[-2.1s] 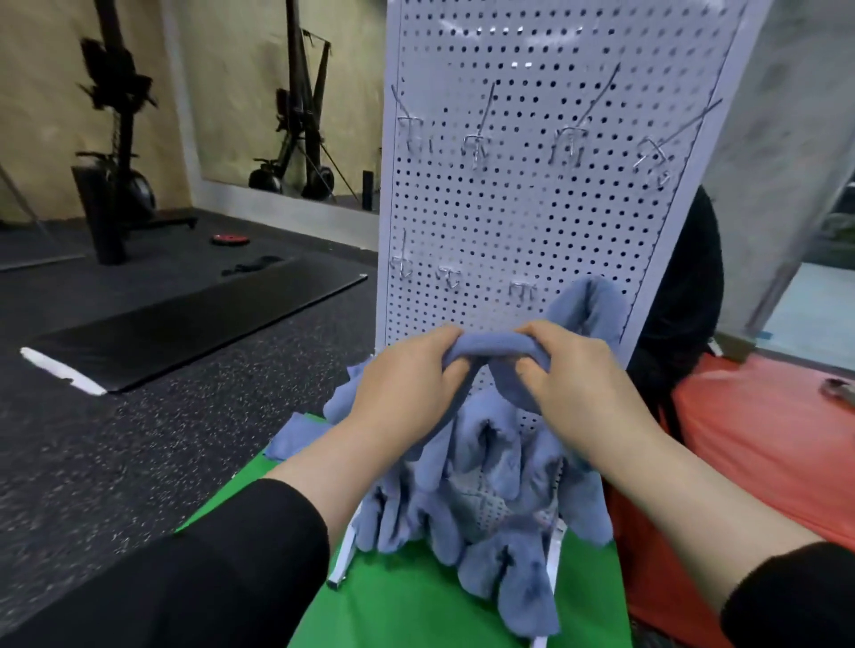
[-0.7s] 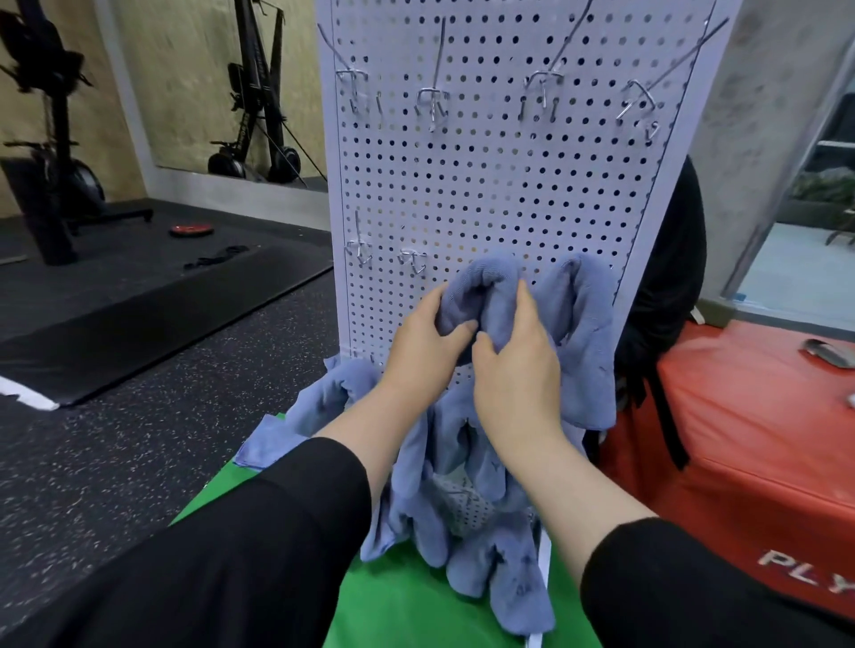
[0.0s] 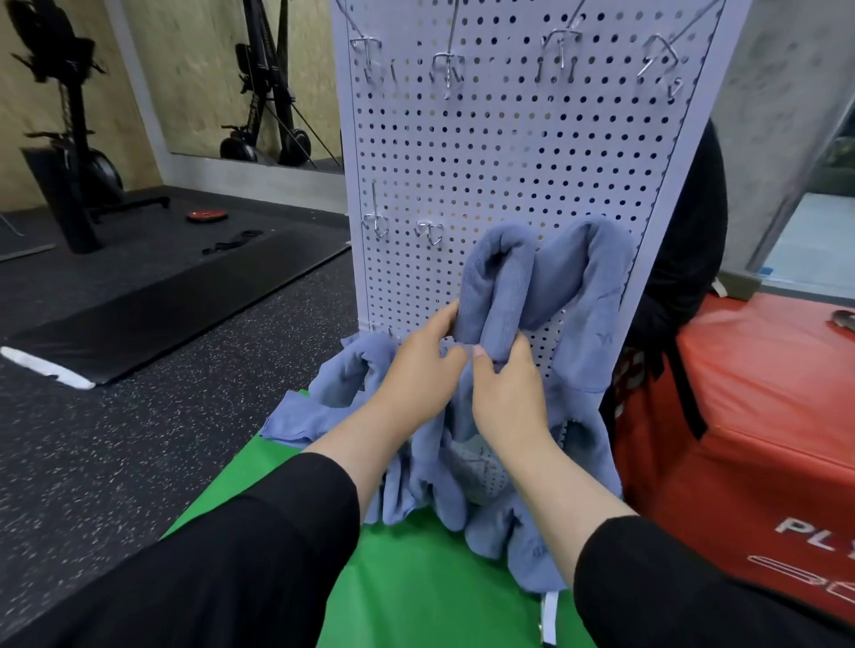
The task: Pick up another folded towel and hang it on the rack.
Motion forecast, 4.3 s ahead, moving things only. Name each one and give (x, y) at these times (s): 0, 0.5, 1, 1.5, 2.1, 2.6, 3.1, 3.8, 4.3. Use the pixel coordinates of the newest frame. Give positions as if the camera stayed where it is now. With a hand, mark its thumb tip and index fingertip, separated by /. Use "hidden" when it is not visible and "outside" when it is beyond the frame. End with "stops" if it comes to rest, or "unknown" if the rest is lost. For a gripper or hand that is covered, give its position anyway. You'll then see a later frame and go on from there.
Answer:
blue towel: (498, 270) (455, 273) stops
blue towel: hidden outside outside (223, 621) (324, 493) (364, 289) (378, 155) (393, 245) (394, 256)
left hand: (457, 350)/(482, 308) (247, 568)/(265, 536) outside (225, 623)/(217, 615) (339, 497)/(330, 488) (356, 313)/(372, 289) (357, 198)/(377, 183) (389, 287)/(390, 285) (388, 310)/(393, 297)
right hand: (476, 346)/(490, 333) (310, 581)/(315, 570) outside (263, 622)/(266, 617) (357, 488)/(370, 479) (429, 285)/(429, 294) (445, 167)/(429, 166) (419, 292)/(437, 249) (419, 312)/(431, 309)

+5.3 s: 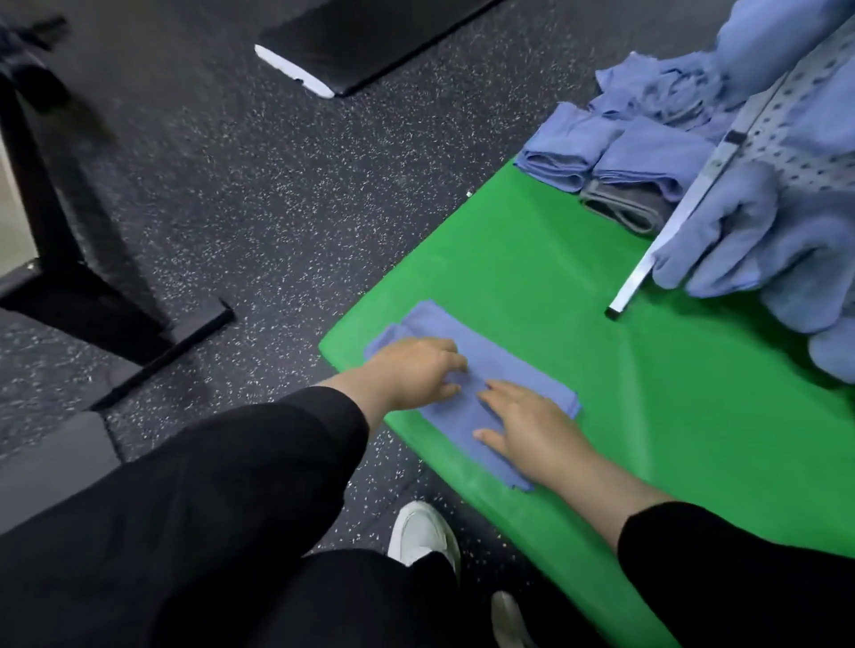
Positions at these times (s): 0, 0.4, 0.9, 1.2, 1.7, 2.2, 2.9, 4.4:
blue towel: (461, 412) (459, 412) (569, 282) outside hidden hidden hidden hidden
left hand: (454, 387)/(462, 371) (443, 419)/(455, 389) (545, 294)/(534, 285) (838, 118)/(834, 91) unknown
right hand: (474, 430)/(480, 390) (488, 431)/(482, 412) (575, 306)/(586, 272) outside unknown

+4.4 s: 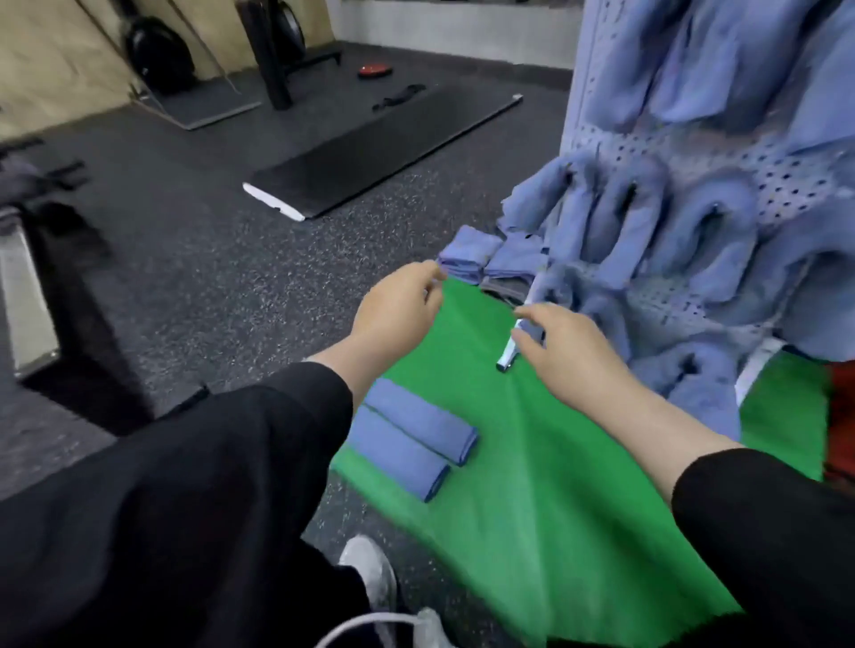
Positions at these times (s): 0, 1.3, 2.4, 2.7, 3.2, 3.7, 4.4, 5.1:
blue towel: (419, 418) (469, 349) outside outside outside outside outside outside
left hand: (436, 287)/(441, 279) (453, 346)/(446, 345) outside outside outside outside outside (363, 382)/(374, 375)
right hand: (514, 335)/(515, 317) (461, 357)/(470, 336) outside unknown

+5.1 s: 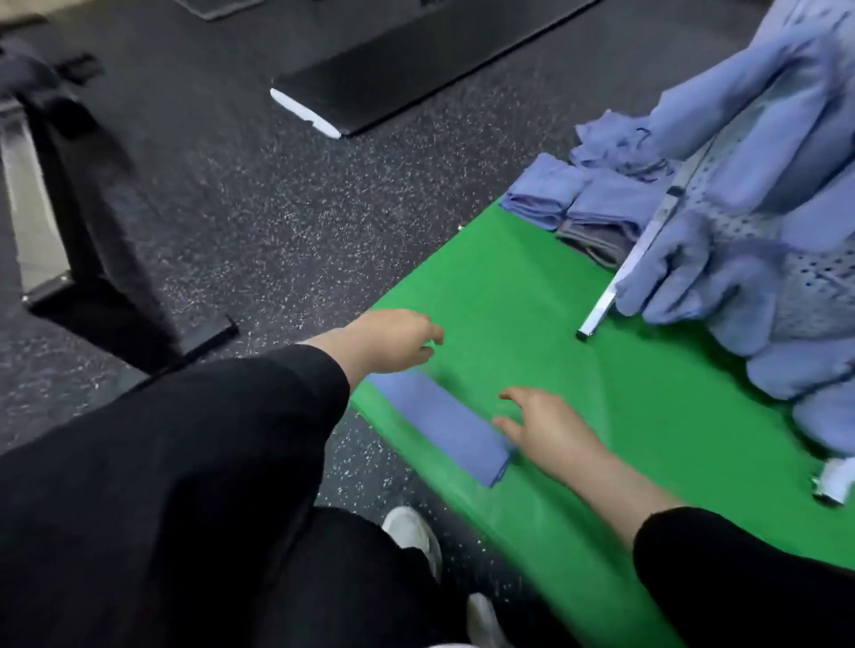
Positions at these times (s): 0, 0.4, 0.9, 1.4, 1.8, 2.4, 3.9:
blue towel: (438, 421) (422, 403) (481, 363) outside hidden hidden hidden
left hand: (430, 347)/(440, 337) (419, 426)/(433, 399) (470, 374)/(466, 365) (777, 194)/(764, 176) unknown
right hand: (496, 420)/(501, 397) (445, 457)/(451, 407) (497, 388)/(505, 364) (825, 227)/(835, 198) unknown

